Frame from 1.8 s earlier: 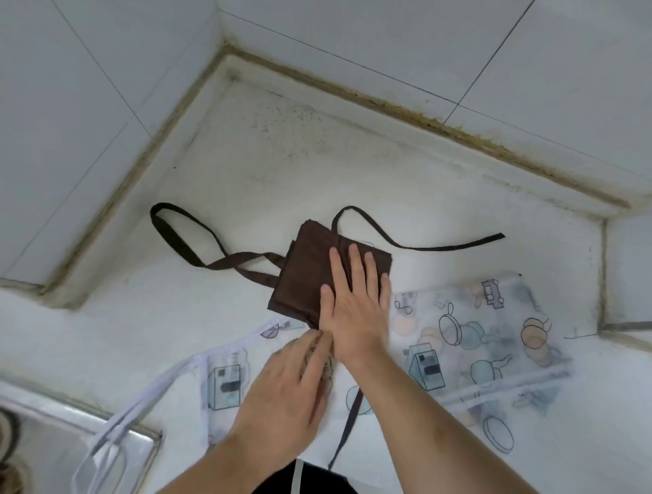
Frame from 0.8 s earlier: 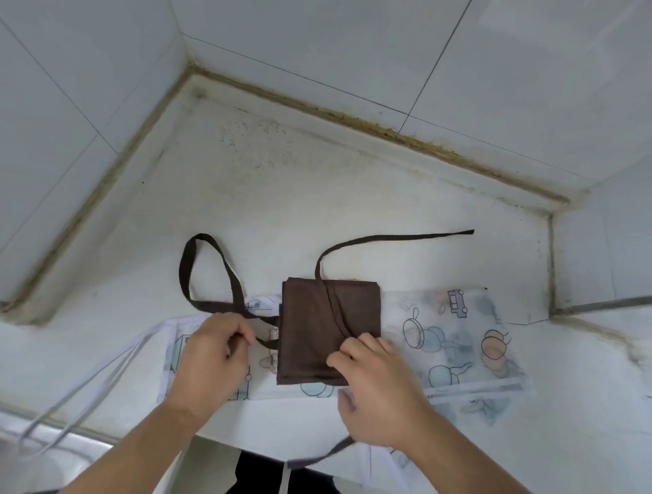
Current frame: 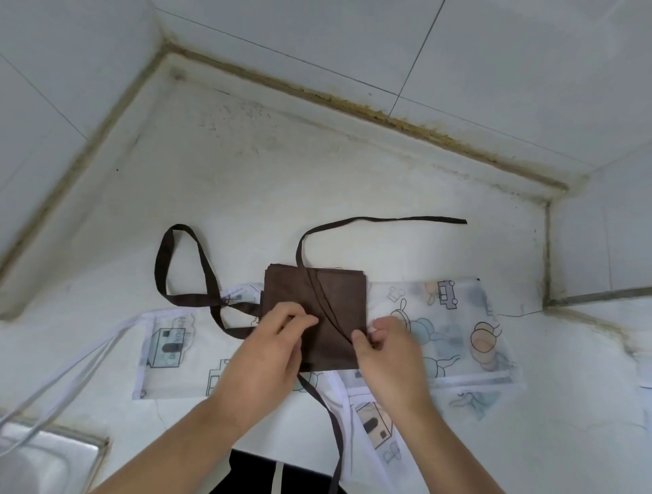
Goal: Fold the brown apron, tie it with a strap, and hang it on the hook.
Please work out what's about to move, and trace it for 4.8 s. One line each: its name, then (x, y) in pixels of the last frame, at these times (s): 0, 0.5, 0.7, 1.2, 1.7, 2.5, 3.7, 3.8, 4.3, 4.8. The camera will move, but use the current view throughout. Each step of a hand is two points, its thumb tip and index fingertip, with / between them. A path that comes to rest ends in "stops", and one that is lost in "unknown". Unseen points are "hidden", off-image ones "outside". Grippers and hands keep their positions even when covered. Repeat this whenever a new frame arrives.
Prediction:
brown apron: (316, 317) (296, 316) (292, 313) (287, 318) (287, 321) (297, 308) hidden hidden hidden hidden
left hand: (293, 343)/(313, 320) (303, 288)/(314, 294) (300, 277)/(308, 286) (274, 285)/(265, 288) (276, 315)/(285, 303) (274, 337)/(260, 372) unknown
right hand: (359, 331)/(369, 328) (305, 343)/(305, 292) (274, 365)/(278, 307) (303, 372)/(286, 327) (302, 353)/(289, 323) (307, 294)/(312, 291) unknown

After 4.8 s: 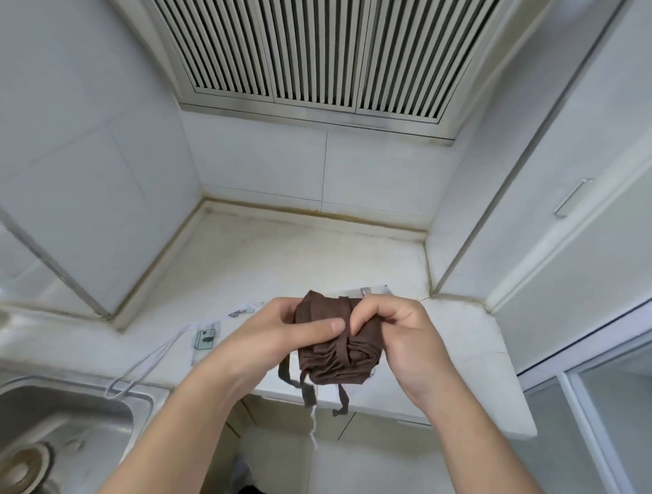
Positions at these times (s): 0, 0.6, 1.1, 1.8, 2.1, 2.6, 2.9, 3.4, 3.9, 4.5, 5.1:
brown apron: (338, 339) (321, 284) (298, 266) (337, 279) (317, 272) (322, 286) (354, 365) (331, 302) (333, 294) (337, 292) (362, 325)
left hand: (341, 324)/(343, 328) (321, 289)/(320, 282) (298, 265)/(308, 272) (340, 281)/(337, 290) (320, 278)/(333, 279) (325, 284)/(337, 306) (359, 364)/(361, 368) (334, 292)/(350, 317) (341, 278)/(352, 294) (344, 283)/(329, 297) (363, 312)/(377, 310)
right hand: (366, 335)/(351, 335) (358, 292)/(358, 291) (382, 363)/(373, 373) (355, 320)/(367, 299) (388, 317)/(381, 347) (349, 357)/(350, 389) (370, 337)/(386, 354) (359, 330)/(348, 362) (411, 329)/(413, 323) (369, 350)/(377, 382) (374, 326)/(358, 329)

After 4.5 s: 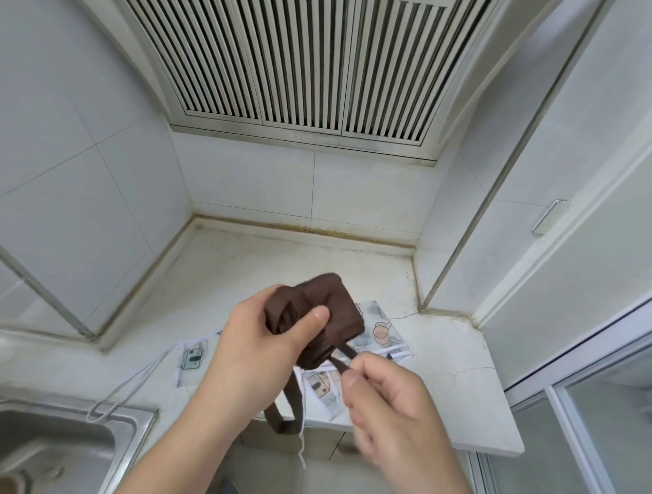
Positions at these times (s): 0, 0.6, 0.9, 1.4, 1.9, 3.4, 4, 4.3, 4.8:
brown apron: (316, 318) (338, 352) (326, 333) (337, 325) (347, 333) (344, 358) (337, 356) (341, 373) (343, 383)
left hand: (323, 308)/(309, 322) (337, 340)/(353, 336) (326, 311)/(329, 328) (337, 299)/(331, 327) (344, 310)/(343, 346) (346, 356)/(346, 348) (323, 329)/(337, 336) (338, 336)/(352, 347) (355, 345)/(352, 370)
right hand: (345, 375)/(353, 407) (346, 354)/(337, 353) (336, 381)/(330, 386) (362, 336)/(336, 340) (349, 352)/(340, 334) (355, 350)/(364, 380) (372, 343)/(370, 370) (351, 364)/(354, 388) (368, 341)/(341, 360)

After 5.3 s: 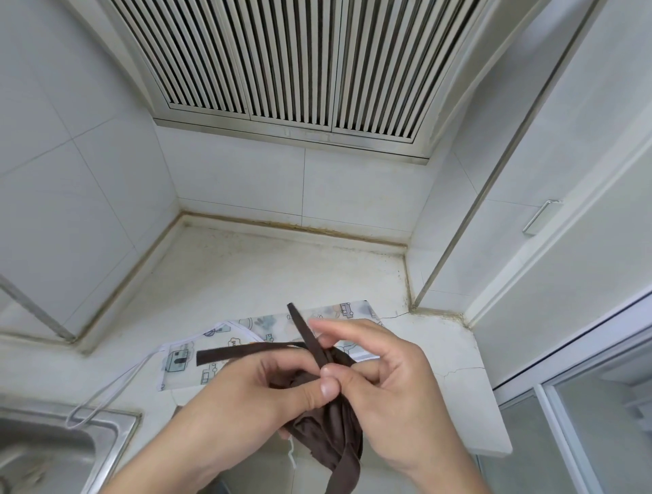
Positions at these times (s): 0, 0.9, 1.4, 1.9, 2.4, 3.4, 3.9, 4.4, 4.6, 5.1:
brown apron: (324, 409) (327, 404) (331, 391) (332, 371) (331, 362) (335, 359) (334, 380) (319, 384) (313, 384) (310, 358)
left hand: (341, 381)/(338, 386) (347, 375)/(343, 392) (331, 352)/(342, 389) (327, 344)/(331, 381) (324, 346)/(341, 361) (341, 351)/(350, 370) (334, 359)/(336, 383) (333, 357)/(344, 372) (314, 348)/(326, 372) (289, 331)/(310, 347)
right hand: (329, 367)/(309, 326) (330, 358)/(341, 370) (345, 366)/(347, 358) (335, 374)/(348, 339) (328, 369)/(339, 370) (364, 360)/(356, 352) (357, 378)/(359, 375) (338, 381)/(358, 395) (334, 375)/(337, 386) (372, 346)/(368, 384)

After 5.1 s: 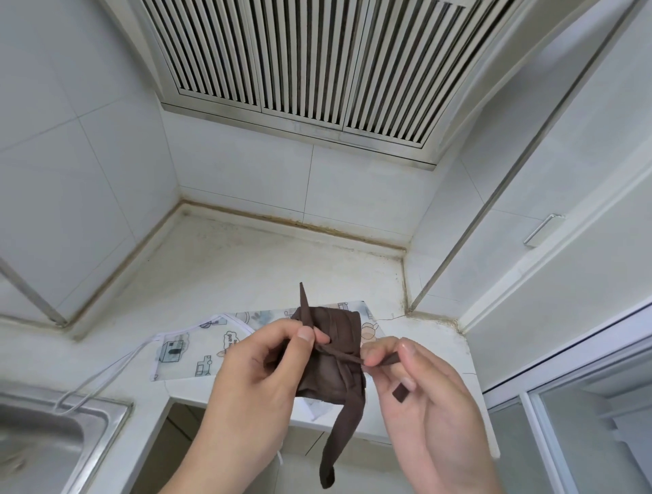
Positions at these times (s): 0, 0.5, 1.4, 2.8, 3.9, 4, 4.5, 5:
brown apron: (329, 356) (341, 359) (330, 367) (330, 394) (336, 407) (329, 400) (333, 415) (338, 462)
left hand: (306, 329)/(328, 345) (309, 340)/(323, 350) (294, 335)/(294, 346) (338, 364)/(330, 358) (355, 381)/(340, 359) (347, 376)/(332, 364) (326, 355)/(324, 369) (341, 404)/(351, 428)
right hand: (396, 348)/(386, 386) (425, 336)/(441, 379) (423, 333)/(434, 368) (329, 370)/(323, 370) (329, 365)/(334, 384) (345, 350)/(331, 357) (383, 350)/(384, 358) (329, 402)/(327, 395)

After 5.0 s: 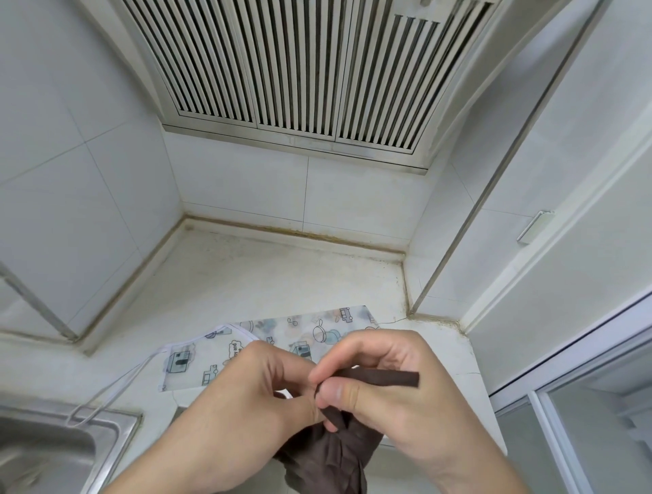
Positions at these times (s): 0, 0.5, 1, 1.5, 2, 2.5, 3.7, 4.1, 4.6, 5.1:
brown apron: (331, 446) (332, 451) (341, 438) (344, 431) (347, 426) (361, 413) (342, 418) (357, 414) (362, 407) (361, 406)
left hand: (335, 395)/(344, 417) (339, 388)/(330, 421) (343, 369)/(343, 401) (344, 365)/(345, 388) (355, 363)/(354, 377) (359, 369)/(356, 368) (331, 365)/(338, 371) (372, 397)/(354, 391) (356, 379)/(344, 399) (346, 386)/(338, 400)
right hand: (321, 391)/(319, 384) (328, 369)/(330, 362) (358, 361)/(351, 337) (363, 374)/(362, 380) (359, 378)/(364, 366) (374, 373)/(376, 369) (353, 371)/(351, 394) (363, 361)/(355, 380) (360, 364)/(353, 377) (360, 380)/(363, 390)

